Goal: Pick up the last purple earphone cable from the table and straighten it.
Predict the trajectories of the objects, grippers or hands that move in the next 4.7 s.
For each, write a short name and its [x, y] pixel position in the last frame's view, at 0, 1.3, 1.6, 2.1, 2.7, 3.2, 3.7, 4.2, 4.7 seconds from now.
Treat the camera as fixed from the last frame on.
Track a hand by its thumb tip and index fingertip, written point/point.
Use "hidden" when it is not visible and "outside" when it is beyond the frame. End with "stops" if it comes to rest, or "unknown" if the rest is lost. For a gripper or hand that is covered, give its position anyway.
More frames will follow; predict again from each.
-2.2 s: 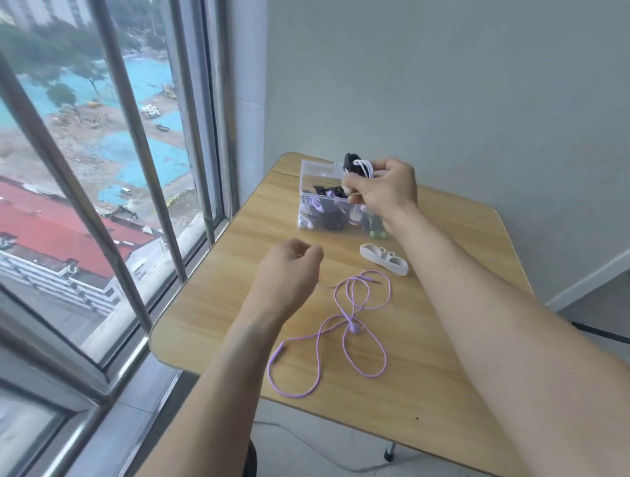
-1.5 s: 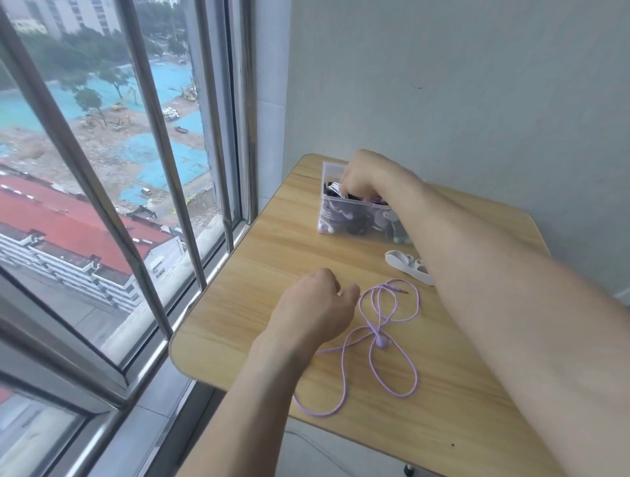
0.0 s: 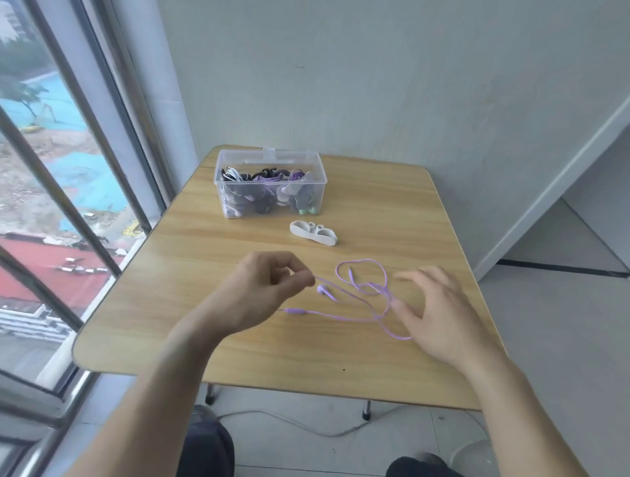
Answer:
purple earphone cable: [356, 298] [370, 246] [369, 249] [362, 269] [369, 252] [366, 252] [366, 253] [376, 250] [365, 235]
left hand: [312, 275]/[310, 288] [270, 215]/[256, 261] [252, 227]/[235, 258] [239, 241]/[220, 271] [275, 266]/[282, 283] [284, 264]/[286, 259] [374, 336]/[374, 330] [287, 287]/[285, 282] [380, 309]/[380, 271]
right hand: [392, 299]/[388, 283] [479, 246]/[452, 284] [484, 250]/[495, 274] [487, 265]/[488, 272] [352, 326]/[364, 303] [462, 338]/[473, 309] [396, 361]/[409, 333] [464, 314]/[485, 292] [398, 306]/[391, 303]

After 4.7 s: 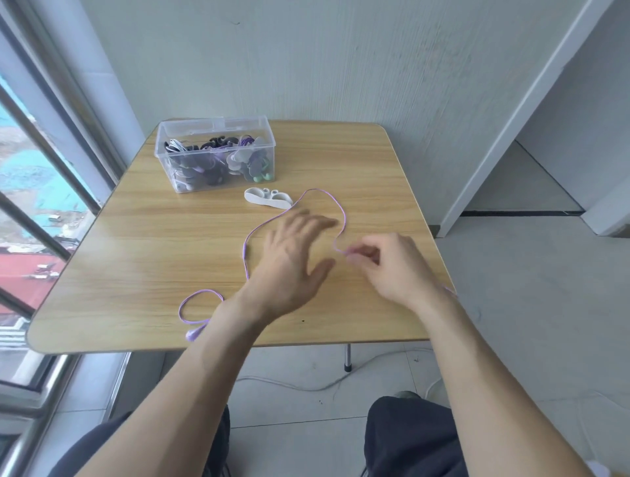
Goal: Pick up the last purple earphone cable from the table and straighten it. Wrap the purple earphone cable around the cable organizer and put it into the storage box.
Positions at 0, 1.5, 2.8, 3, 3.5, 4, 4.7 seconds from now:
purple earphone cable: [310, 191] [302, 242] [281, 249] [290, 261] [303, 246] [294, 251] [276, 238]
left hand: [332, 260]/[330, 225] [302, 245]/[314, 266] [279, 231]/[296, 215] [280, 253]/[307, 254] [273, 224]/[282, 232] [285, 235]/[295, 262] [257, 206]/[268, 222]
right hand: [351, 256]/[345, 255] [351, 195]/[351, 196] [282, 261]/[285, 280] [289, 265]/[295, 278] [307, 231]/[312, 255] [282, 255]/[298, 278] [282, 270]/[295, 292]

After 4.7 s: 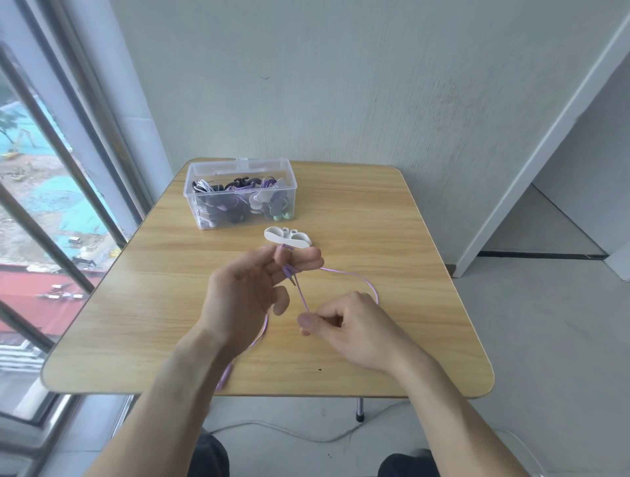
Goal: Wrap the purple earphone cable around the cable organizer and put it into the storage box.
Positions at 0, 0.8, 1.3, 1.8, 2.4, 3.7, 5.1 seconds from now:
purple earphone cable: [297, 283] [295, 271] [318, 294] [288, 267] [335, 343] [335, 305] [279, 262]
left hand: [281, 252]/[291, 268] [282, 248]/[301, 263] [315, 274]/[306, 320] [283, 252]/[299, 246] [320, 280]/[318, 325] [327, 296]/[299, 338] [277, 249]/[289, 237]
right hand: [300, 315]/[313, 338] [320, 287]/[320, 306] [331, 267]/[333, 302] [312, 303]/[302, 320] [315, 287]/[320, 319] [356, 272]/[346, 272] [312, 305]/[306, 319]

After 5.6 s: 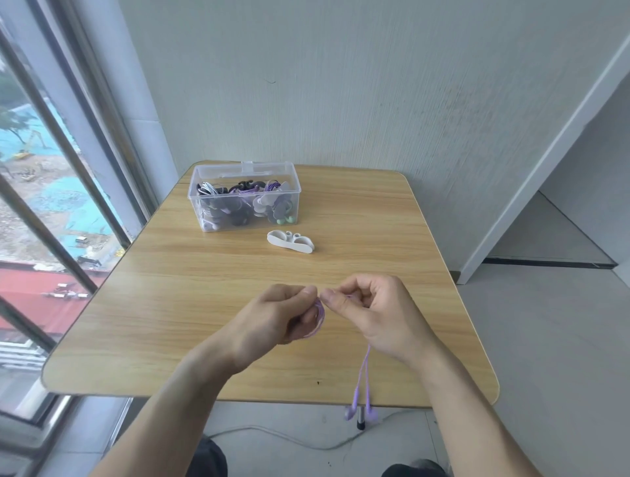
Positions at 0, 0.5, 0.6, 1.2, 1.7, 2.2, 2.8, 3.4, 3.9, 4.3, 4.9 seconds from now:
purple earphone cable: [322, 315] [282, 260] [282, 259] [324, 298] [305, 281] [290, 307] [297, 305] [318, 286] [337, 275] [332, 282] [323, 284]
white cable organizer: [290, 241] [290, 241] [290, 241] [290, 241] [290, 241] [290, 241] [290, 241] [290, 241] [303, 250] [304, 275] [294, 285]
left hand: [319, 288]/[305, 318] [282, 257]/[296, 250] [285, 262]/[299, 251] [317, 269]/[302, 306] [296, 258]/[308, 297] [273, 294]/[267, 312] [279, 291]/[287, 298] [257, 246]/[265, 239] [292, 249]/[294, 234] [314, 302]/[317, 273] [303, 262]/[304, 288]
right hand: [322, 290]/[327, 305] [311, 312]/[314, 331] [307, 320]/[304, 330] [335, 285]/[330, 283] [315, 282]/[297, 279] [285, 310]/[278, 313] [284, 301]/[283, 309] [326, 279]/[321, 285] [347, 270]/[329, 276] [339, 274]/[323, 285] [326, 272]/[311, 282]

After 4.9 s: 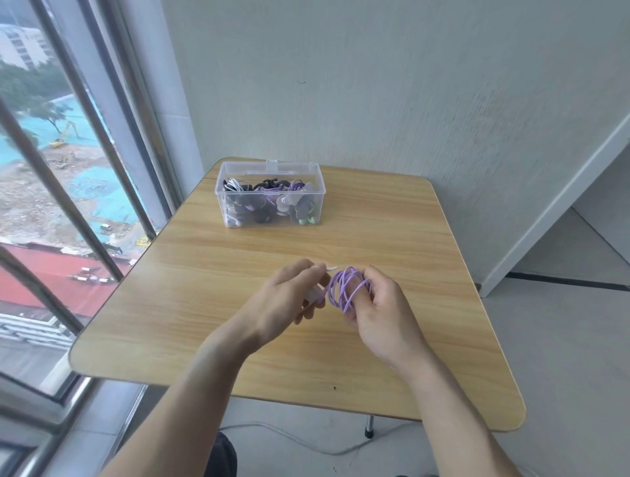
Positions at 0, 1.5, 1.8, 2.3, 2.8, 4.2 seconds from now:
purple earphone cable: [345, 288] [355, 290] [352, 282] [349, 313] [352, 310] [350, 308]
white cable organizer: [317, 287] hidden [331, 285] [336, 293] [333, 301] [331, 314]
left hand: [327, 264]/[326, 290] [345, 264]/[334, 294] [379, 301]/[346, 284] [357, 304]/[337, 308] [373, 321]/[336, 322] [355, 295]/[341, 302]
right hand: [348, 275]/[333, 285] [359, 289]/[340, 284] [357, 287]/[341, 278] [347, 307]/[337, 320] [353, 296]/[335, 319] [354, 274]/[341, 317]

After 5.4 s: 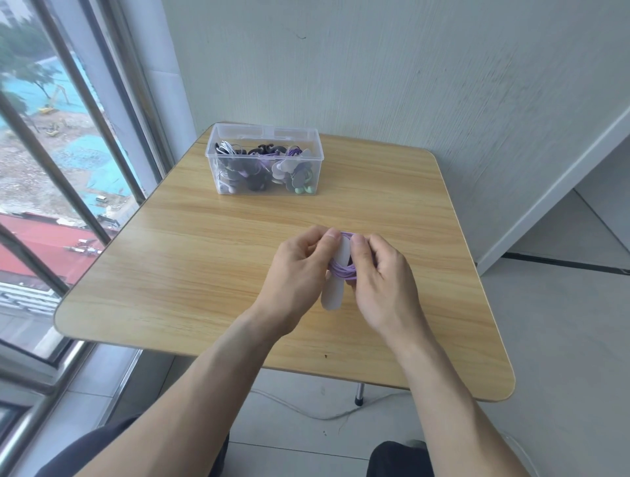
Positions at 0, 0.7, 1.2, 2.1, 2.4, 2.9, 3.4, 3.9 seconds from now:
purple earphone cable: [345, 266] [346, 270] [347, 270] [361, 254] [364, 255] [343, 261] [349, 267] [338, 268]
white cable organizer: [337, 272] [334, 267] [335, 262] [346, 245] [342, 244] [327, 239] [332, 255] [320, 271]
left hand: [334, 232]/[348, 249] [332, 230]/[353, 235] [336, 228]/[351, 231] [371, 253]/[364, 238] [349, 256]/[345, 225] [316, 259]/[334, 231] [336, 269]/[338, 276] [338, 268]/[328, 282]
right hand: [356, 232]/[346, 259] [343, 247]/[337, 261] [345, 244]/[333, 266] [347, 261]/[356, 253] [353, 258]/[365, 245] [335, 263]/[334, 245] [340, 274]/[349, 250] [342, 261]/[347, 252]

